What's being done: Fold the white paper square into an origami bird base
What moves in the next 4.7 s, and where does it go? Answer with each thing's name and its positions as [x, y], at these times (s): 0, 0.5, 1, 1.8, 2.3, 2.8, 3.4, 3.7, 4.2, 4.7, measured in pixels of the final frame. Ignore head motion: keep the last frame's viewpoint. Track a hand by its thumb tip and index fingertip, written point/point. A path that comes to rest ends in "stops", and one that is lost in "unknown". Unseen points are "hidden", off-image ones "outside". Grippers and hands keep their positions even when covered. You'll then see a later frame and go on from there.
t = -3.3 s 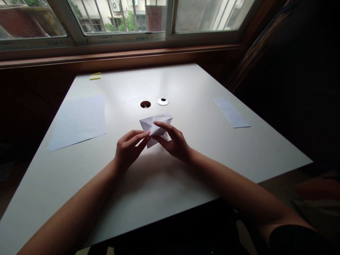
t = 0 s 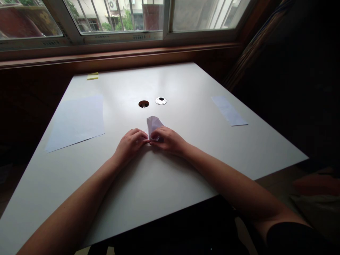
folded white origami paper: [153, 129] [152, 131] [150, 130] stops
left hand: [148, 140]/[147, 140] [149, 139]/[148, 139] [147, 137]/[144, 132] [138, 136]/[137, 134] [135, 132]/[135, 132] [139, 137]/[135, 126] [138, 137]/[134, 128] [139, 136]/[136, 132] [137, 133]/[131, 129] [143, 137]/[142, 132]
right hand: [152, 143]/[152, 140] [155, 136]/[152, 133] [154, 139]/[148, 133] [155, 142]/[147, 137] [155, 143]/[147, 137] [155, 142]/[147, 137] [151, 143]/[144, 138] [152, 143]/[147, 140] stops

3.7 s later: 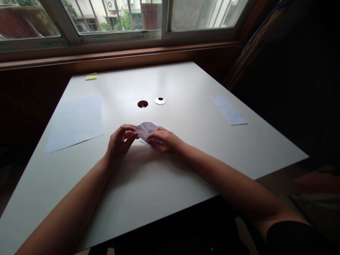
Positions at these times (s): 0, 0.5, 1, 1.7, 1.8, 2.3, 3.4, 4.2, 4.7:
left hand: [137, 137]/[135, 132] [136, 134]/[130, 130] [142, 137]/[141, 133] [147, 143]/[145, 131] [148, 143]/[145, 130] [147, 143]/[144, 132] [139, 135]/[140, 129] [137, 132]/[138, 125] [138, 136]/[138, 127]
right hand: [151, 143]/[147, 141] [152, 143]/[150, 143] [151, 142]/[149, 142] [155, 133]/[150, 129] [164, 123]/[158, 120] [155, 132]/[155, 122] [153, 143]/[149, 133] [155, 139]/[149, 131] [159, 132]/[154, 123]

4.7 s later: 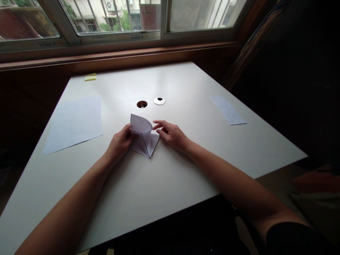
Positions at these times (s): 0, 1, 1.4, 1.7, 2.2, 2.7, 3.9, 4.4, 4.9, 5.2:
folded white origami paper: [143, 137] [140, 143] [141, 145] [140, 144] [140, 146] [140, 148] [138, 149] [137, 144] [142, 145] [141, 147]
left hand: [137, 136]/[137, 127] [143, 138]/[136, 133] [144, 139]/[138, 137] [143, 137]/[137, 137] [144, 139]/[140, 140] [143, 139]/[144, 138] [140, 136]/[143, 136] [142, 136]/[132, 127] [148, 144]/[142, 126] [140, 142]/[140, 128]
right hand: [158, 132]/[153, 123] [150, 142]/[148, 142] [148, 145]/[148, 144] [150, 142]/[148, 144] [149, 143]/[148, 144] [148, 145]/[148, 144] [146, 153]/[146, 146] [148, 146]/[150, 139] [151, 141]/[158, 141] [150, 141]/[155, 135]

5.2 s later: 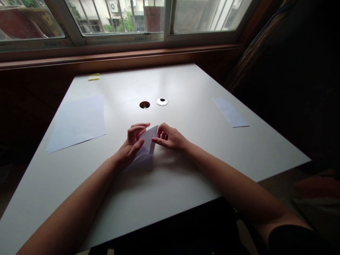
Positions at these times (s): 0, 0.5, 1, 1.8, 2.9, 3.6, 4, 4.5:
folded white origami paper: [145, 147] [145, 152] [152, 139] [157, 141] [157, 140] [153, 136] stops
left hand: [144, 142]/[144, 129] [144, 142]/[146, 131] [151, 147]/[153, 133] [151, 146]/[157, 139] [153, 149]/[158, 140] [145, 138]/[150, 134] [146, 139]/[151, 136] [146, 140]/[151, 138]
right hand: [153, 141]/[158, 135] [157, 146]/[159, 142] [167, 133]/[172, 131] [167, 135]/[159, 133] [164, 133]/[159, 129] [164, 137]/[160, 130] [161, 137]/[157, 136] [161, 139]/[158, 139]

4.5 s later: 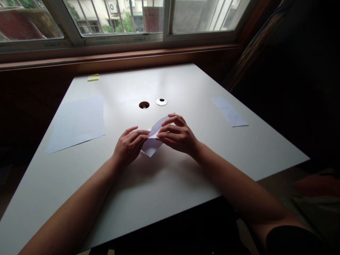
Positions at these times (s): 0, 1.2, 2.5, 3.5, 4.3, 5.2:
folded white origami paper: [153, 137] [154, 138] [154, 139] [150, 141] [144, 129] [145, 132]
left hand: [146, 140]/[150, 138] [146, 143]/[149, 142] [148, 144]/[149, 130] [145, 137]/[145, 128] [140, 136]/[142, 129] [144, 140]/[148, 136]
right hand: [160, 139]/[158, 139] [162, 142]/[158, 138] [166, 130]/[162, 126] [161, 139]/[158, 136] [158, 137]/[155, 128] [154, 140]/[149, 137]

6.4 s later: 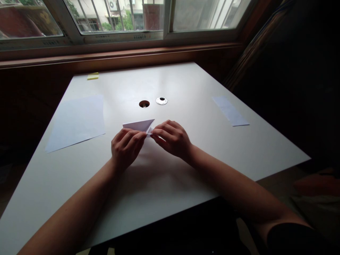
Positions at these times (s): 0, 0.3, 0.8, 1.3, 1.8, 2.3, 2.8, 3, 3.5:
folded white origami paper: [144, 129] [145, 125] [148, 123] [149, 124] [150, 131] [150, 137] [153, 145] stops
left hand: [143, 138]/[147, 134] [143, 135]/[139, 125] [146, 136]/[130, 114] [142, 137]/[136, 120] [140, 133]/[143, 129] [141, 131]/[142, 130] [151, 144]/[155, 134] [151, 144]/[155, 136] [149, 144]/[157, 137]
right hand: [154, 137]/[153, 135] [160, 131]/[159, 130] [165, 125]/[165, 125] [166, 125]/[164, 124] [163, 129]/[159, 123] [160, 133]/[159, 131] [157, 136]/[155, 135] [159, 137]/[157, 134] [161, 137]/[159, 132]

